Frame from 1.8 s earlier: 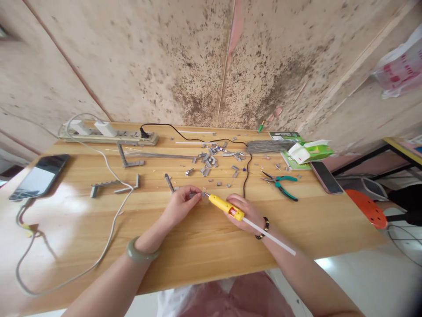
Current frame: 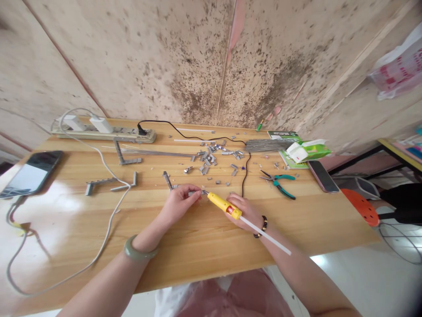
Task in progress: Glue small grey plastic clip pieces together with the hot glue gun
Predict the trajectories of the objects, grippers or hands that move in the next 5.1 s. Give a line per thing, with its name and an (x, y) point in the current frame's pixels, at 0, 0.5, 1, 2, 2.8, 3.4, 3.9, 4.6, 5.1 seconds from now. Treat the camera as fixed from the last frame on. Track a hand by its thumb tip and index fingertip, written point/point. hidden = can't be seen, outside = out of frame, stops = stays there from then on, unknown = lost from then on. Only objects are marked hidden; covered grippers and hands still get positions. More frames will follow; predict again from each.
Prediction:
yellow hot glue gun: (224, 205) (225, 204) (225, 206) (223, 206) (226, 204) (233, 197) (229, 195) (251, 204) (251, 204)
left hand: (203, 193)/(201, 192) (200, 191)/(200, 188) (199, 188)/(197, 189) (200, 188)/(198, 190) (199, 188)/(198, 190) (195, 186)/(193, 183) (196, 188)/(194, 189) stops
right hand: (226, 210)/(227, 211) (226, 209)/(227, 210) (226, 211)/(226, 210) (225, 212)/(226, 211) (227, 209)/(226, 208) (237, 203)/(233, 191) (228, 205)/(221, 203) (213, 199)/(210, 200) (209, 203)/(213, 201)

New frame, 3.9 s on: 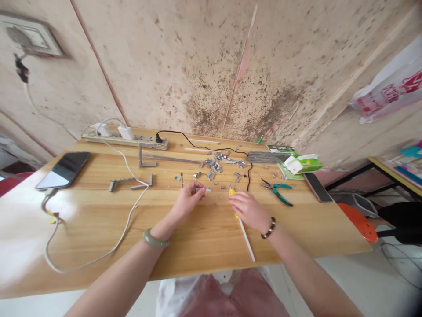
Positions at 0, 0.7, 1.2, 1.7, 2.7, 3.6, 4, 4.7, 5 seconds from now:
yellow hot glue gun: (234, 197) (254, 205) stops
small grey plastic clip piece: (215, 203) (219, 200) (220, 202) (218, 201) (220, 200) (213, 205) (218, 199) (219, 197) (219, 195)
right hand: (233, 206)/(227, 205) (220, 200)/(218, 200) (217, 202)/(220, 201) (217, 202)/(216, 201) (218, 200)/(218, 201) (211, 205)/(211, 206) (221, 200)/(221, 197) (216, 202)/(218, 191) (220, 197)/(222, 189)

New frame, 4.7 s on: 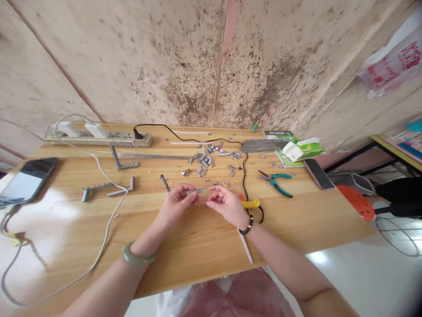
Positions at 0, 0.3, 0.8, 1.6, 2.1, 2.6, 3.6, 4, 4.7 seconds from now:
left hand: (198, 193)/(194, 191) (200, 193)/(195, 191) (201, 195)/(197, 192) (202, 196)/(198, 194) (203, 197)/(198, 195) (202, 197)/(199, 195) (203, 200)/(200, 196) stops
right hand: (206, 204)/(209, 191) (210, 198)/(213, 188) (211, 196)/(215, 186) (211, 199)/(210, 181) (211, 199)/(208, 182) (211, 200)/(206, 197) (211, 201)/(205, 199) (211, 200)/(207, 199) (209, 201)/(207, 192)

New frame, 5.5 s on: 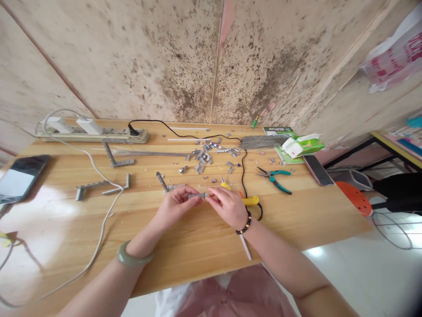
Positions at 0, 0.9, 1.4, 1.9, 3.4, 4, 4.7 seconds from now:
right hand: (208, 198)/(204, 190) (206, 200)/(204, 190) (205, 202)/(203, 198) (205, 201)/(204, 200) (205, 203)/(204, 193) (206, 203)/(203, 198) (205, 202)/(204, 196)

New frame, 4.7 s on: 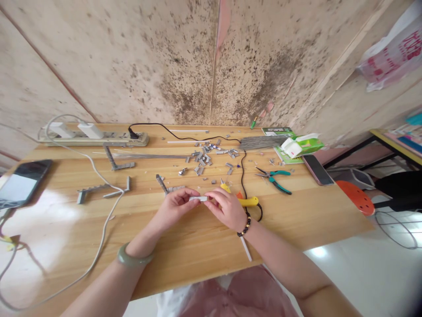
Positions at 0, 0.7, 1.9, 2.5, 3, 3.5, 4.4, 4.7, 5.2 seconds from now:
short strip of grey plastic clips: (198, 199) (200, 197) (200, 197) (200, 198) (201, 199) (200, 198) (198, 217) stops
left hand: (200, 200)/(199, 196) (199, 204)/(198, 195) (199, 203)/(199, 197) (199, 203)/(198, 197) (199, 204)/(200, 198) (200, 203)/(200, 196) (118, 186)/(138, 183) (122, 170)/(145, 169) (127, 170)/(150, 168)
right hand: (205, 203)/(204, 198) (209, 199)/(205, 195) (209, 201)/(205, 193) (206, 204)/(203, 193) (206, 203)/(203, 191) (208, 201)/(203, 196) (201, 221)/(203, 218) (200, 223)/(202, 219) (221, 194)/(210, 192)

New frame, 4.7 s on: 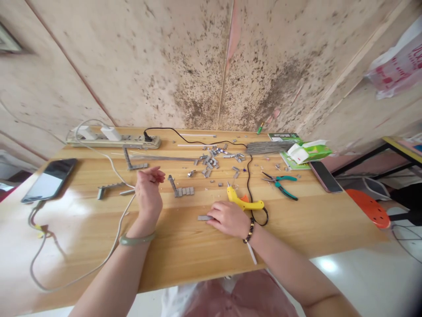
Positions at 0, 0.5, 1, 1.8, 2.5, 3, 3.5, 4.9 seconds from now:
yellow hot glue gun: (240, 202) (240, 202) (235, 202) (221, 190) (198, 180) (200, 185) hidden (197, 188)
left hand: (139, 170)/(158, 169) (143, 170)/(162, 169) (150, 170)/(165, 171) (162, 175)/(167, 171) (177, 183)/(174, 177) (177, 184)/(174, 180) stops
right hand: (207, 223)/(209, 219) (228, 196)/(218, 193) (254, 212)/(236, 196) (221, 198)/(216, 185) (195, 191)/(195, 192) (198, 195)/(195, 193) unknown

